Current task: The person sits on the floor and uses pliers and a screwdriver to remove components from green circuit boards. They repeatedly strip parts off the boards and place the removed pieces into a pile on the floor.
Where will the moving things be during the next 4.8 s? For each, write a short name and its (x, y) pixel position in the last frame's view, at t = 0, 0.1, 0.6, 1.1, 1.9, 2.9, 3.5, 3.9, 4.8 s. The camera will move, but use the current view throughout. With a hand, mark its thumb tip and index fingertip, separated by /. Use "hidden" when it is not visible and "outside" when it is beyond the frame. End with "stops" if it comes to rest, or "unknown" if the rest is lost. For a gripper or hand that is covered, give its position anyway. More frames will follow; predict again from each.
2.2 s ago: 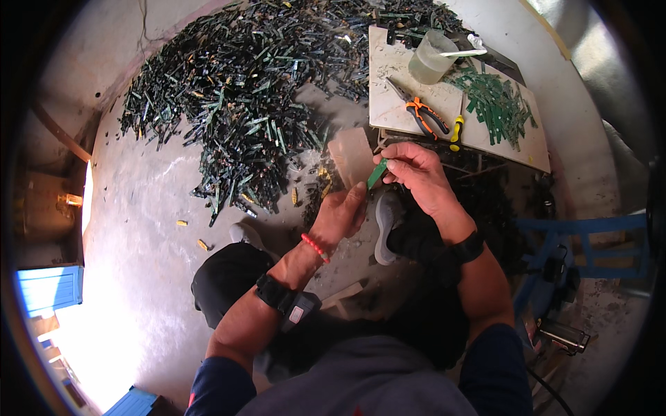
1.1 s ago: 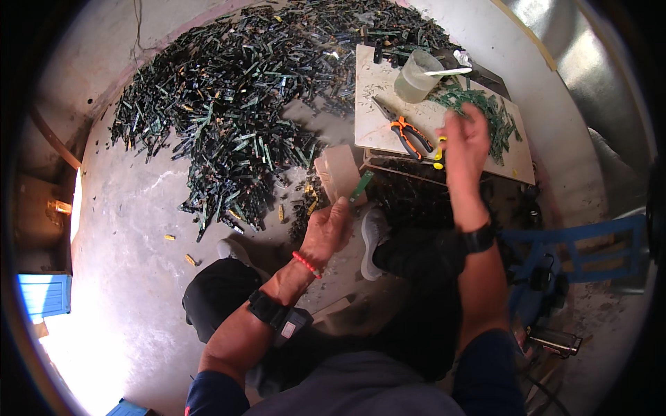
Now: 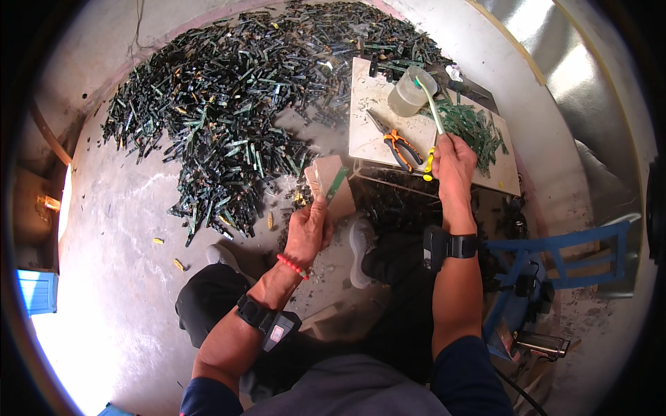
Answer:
green circuit board strip: (336, 184) (338, 184) (346, 182) (343, 181) (352, 181) (362, 152) stops
pale green toothbrush: (433, 108) (440, 106) (441, 106) (430, 108) (436, 108) (452, 104) (386, 159) (388, 161) (387, 169)
left hand: (320, 195)/(326, 227) (323, 193)/(329, 226) (330, 192)/(336, 224) (328, 191)/(335, 221) (339, 189)/(344, 220) (352, 166)/(355, 192) (344, 165)/(353, 191) (341, 162)/(349, 186) (339, 163)/(349, 187)
right hand: (442, 135)/(435, 135) (448, 137)/(440, 136) (446, 137)/(439, 137) (437, 137)/(431, 136) (438, 138)/(430, 139) (458, 141)/(447, 146) (415, 174)/(408, 177) (418, 176)/(412, 184) (418, 183)/(413, 188)

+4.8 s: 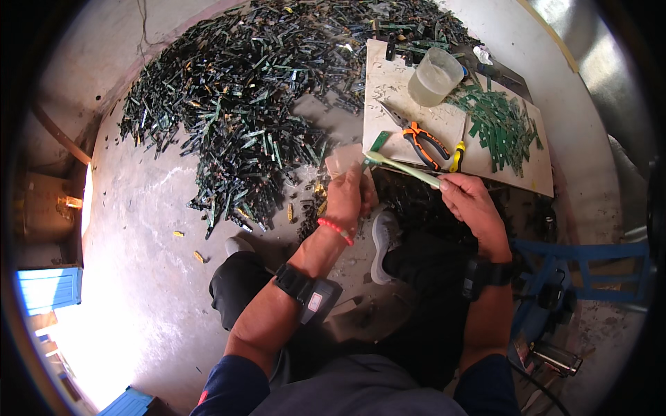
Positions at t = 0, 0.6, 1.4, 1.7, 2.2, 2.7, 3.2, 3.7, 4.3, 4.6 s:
green circuit board strip: (377, 147) (374, 145) (378, 151) (379, 155) (384, 152) (383, 161) (377, 150) (379, 146) (373, 154) (368, 145)
pale green toothbrush: (406, 170) (399, 174) (419, 151) (420, 155) (428, 148) (423, 146) (423, 156) (404, 168) (382, 133) (353, 129)
left hand: (353, 160)/(365, 186) (353, 159)/(363, 186) (357, 162)/(363, 183) (356, 161)/(361, 182) (357, 160)/(359, 182) (358, 162)/(357, 183) (354, 162)/(359, 181) (353, 161)/(361, 185) (350, 165)/(356, 183) (368, 180)/(380, 200)
right hand: (442, 185)/(436, 189) (439, 185)/(432, 192) (450, 171)/(443, 180) (453, 173)/(445, 182) (462, 168)/(451, 178) (458, 168)/(451, 178) (455, 173)/(448, 185) (442, 182)/(435, 191) (415, 165)/(408, 171) (369, 161)/(375, 164)

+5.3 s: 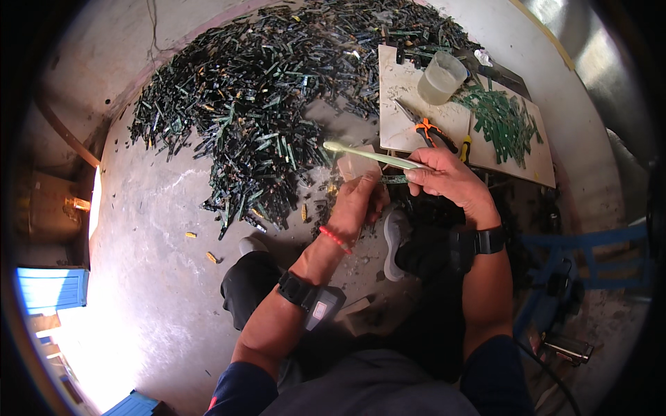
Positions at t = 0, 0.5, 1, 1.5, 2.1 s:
green circuit board strip: (393, 180) (379, 154) (374, 147) (383, 143) (381, 146)
pale green toothbrush: (377, 157) (421, 106) (423, 154) (412, 159) (415, 155)
left hand: (371, 168)/(382, 198) (348, 155)/(360, 176) (350, 149)/(361, 167) (362, 154)/(369, 170) (362, 155)/(371, 171)
right hand: (409, 175)/(406, 176) (432, 141)/(429, 142) (448, 180)/(447, 191) (441, 175)/(437, 185) (443, 170)/(439, 185)

